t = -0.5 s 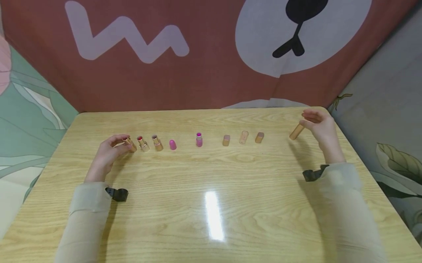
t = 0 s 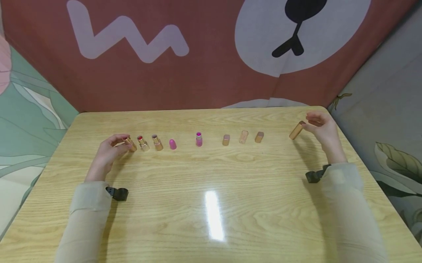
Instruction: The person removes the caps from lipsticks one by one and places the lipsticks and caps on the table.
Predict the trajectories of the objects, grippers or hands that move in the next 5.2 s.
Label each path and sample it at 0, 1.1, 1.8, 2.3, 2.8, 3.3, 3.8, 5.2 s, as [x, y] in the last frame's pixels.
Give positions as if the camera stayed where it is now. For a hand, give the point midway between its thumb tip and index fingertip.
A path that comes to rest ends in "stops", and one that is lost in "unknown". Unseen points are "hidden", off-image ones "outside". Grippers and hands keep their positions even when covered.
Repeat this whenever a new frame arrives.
slim rose-gold lipstick: [295, 133] [294, 134] [295, 132] [288, 127] [277, 125] [264, 126] [254, 130] [225, 142]
rose-gold lipstick cap: [301, 126] [300, 127] [301, 124] [297, 119] [286, 118] [275, 118] [264, 121] [233, 132]
left hand: [133, 140] [132, 138] [124, 131] [121, 123] [132, 123] [146, 126] [162, 130] [196, 149]
right hand: [306, 119] [302, 124] [303, 124] [300, 120] [291, 117] [279, 117] [267, 120] [237, 131]

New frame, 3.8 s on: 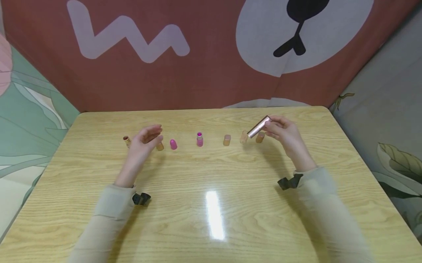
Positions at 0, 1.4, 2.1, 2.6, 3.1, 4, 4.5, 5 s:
slim rose-gold lipstick: [255, 130] [226, 143] [214, 149] [212, 150] stops
rose-gold lipstick cap: [265, 121] [234, 132] [222, 138] [218, 140] stops
left hand: [163, 131] [197, 149] [207, 151] [212, 152] [215, 151] stops
right hand: [268, 120] [237, 131] [225, 137] [221, 139] stops

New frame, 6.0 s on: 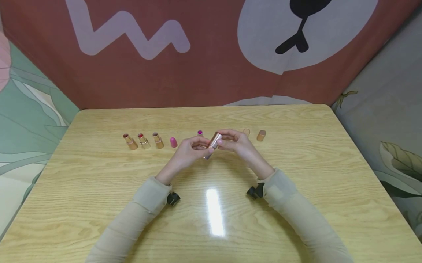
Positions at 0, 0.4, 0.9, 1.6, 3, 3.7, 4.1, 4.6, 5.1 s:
slim rose-gold lipstick: [210, 150] [210, 150] [211, 150] [202, 146] [170, 136] [153, 131] [142, 131] [123, 129] [113, 130]
rose-gold lipstick cap: [216, 138] [216, 138] [220, 136] [228, 131] [244, 125] [255, 123] [260, 123] [266, 123] [271, 125]
left hand: [214, 148] [214, 148] [215, 148] [206, 145] [172, 134] [156, 129] [145, 128] [125, 126] [116, 127]
right hand: [220, 137] [220, 137] [223, 135] [232, 129] [246, 124] [256, 120] [262, 119] [268, 121] [273, 122]

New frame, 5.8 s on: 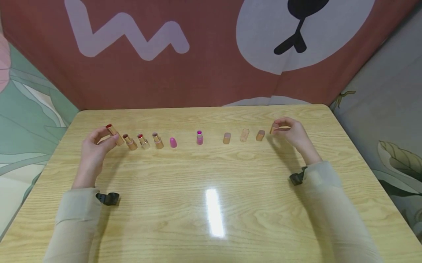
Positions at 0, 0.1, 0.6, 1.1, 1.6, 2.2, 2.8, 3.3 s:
slim rose-gold lipstick: [115, 135] [116, 136] [120, 139] [118, 141] [116, 142] [118, 143] stops
left hand: [117, 132] [117, 133] [119, 135] [118, 137] [116, 138] [120, 140] stops

